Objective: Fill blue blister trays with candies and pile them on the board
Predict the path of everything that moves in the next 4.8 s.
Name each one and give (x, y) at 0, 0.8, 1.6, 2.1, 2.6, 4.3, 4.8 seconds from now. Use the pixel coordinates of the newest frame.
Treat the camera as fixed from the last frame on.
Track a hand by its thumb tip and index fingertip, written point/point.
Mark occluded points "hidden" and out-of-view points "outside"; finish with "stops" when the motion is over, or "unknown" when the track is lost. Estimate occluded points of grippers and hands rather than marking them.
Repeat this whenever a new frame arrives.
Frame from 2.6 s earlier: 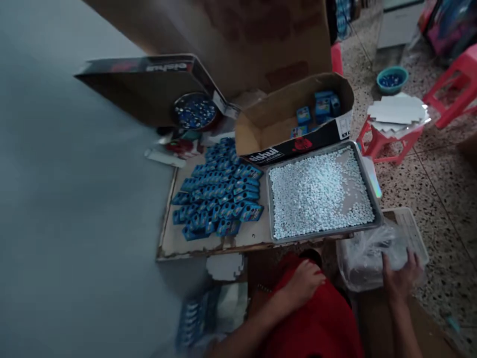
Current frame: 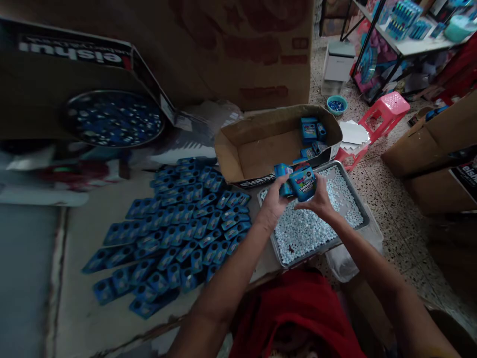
blue candy container: (303, 183) (294, 206) (290, 220) (287, 210) (289, 209) (281, 209) (290, 210)
right hand: (292, 204)/(309, 172) (299, 220)/(292, 202) (292, 234)/(291, 219) (317, 199)/(323, 193) (313, 190)/(310, 192) (311, 208)/(319, 206) (317, 194)/(313, 196)

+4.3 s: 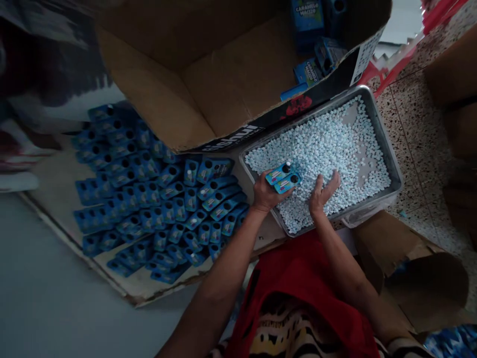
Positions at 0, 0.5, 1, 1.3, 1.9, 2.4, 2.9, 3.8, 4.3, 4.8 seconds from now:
blue candy container: (287, 183) (298, 186) (295, 184) (293, 186) (283, 185) (290, 188) (286, 190) (264, 179) stops
blue candy container: (279, 173) (291, 176) (290, 175) (291, 178) (280, 175) (288, 177) (281, 173) (310, 172) (293, 172) (263, 205)
left hand: (293, 187)/(276, 173) (301, 191)/(288, 171) (301, 188)/(290, 167) (295, 186)/(293, 168) (281, 189)/(277, 169) (299, 201)/(281, 171) (292, 175)/(286, 163) (314, 170)/(312, 161) (299, 174)/(293, 162) (272, 204)/(264, 192)
right hand: (322, 176)/(332, 170) (332, 157)/(325, 159) (321, 157)/(308, 166) (312, 169)/(291, 172) (308, 141)/(312, 140) (329, 150)/(324, 158) (328, 151)/(327, 159) (367, 147)/(333, 160) (328, 174)/(327, 168) (297, 174)/(299, 155)

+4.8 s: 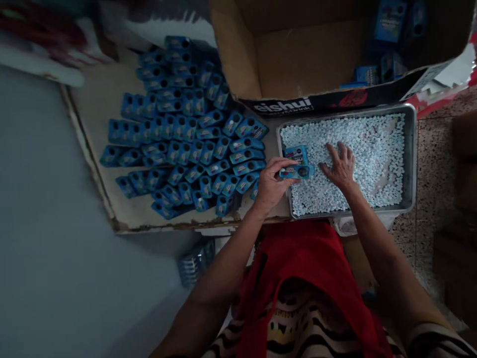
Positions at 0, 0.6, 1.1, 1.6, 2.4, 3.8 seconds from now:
blue candy container: (296, 155) (296, 155) (296, 160) (299, 170) (318, 167) (301, 163)
blue candy container: (295, 172) (260, 202) (263, 195) stops
left hand: (299, 177)/(296, 164) (267, 200)/(260, 194) (297, 178)/(287, 154) (300, 177)/(297, 162) (314, 169)/(321, 161) (304, 170)/(302, 159)
right hand: (321, 164)/(328, 148) (369, 147)/(364, 153) (366, 151)/(360, 155) (356, 162)/(357, 168) (358, 141)/(342, 160) (331, 164)/(329, 159)

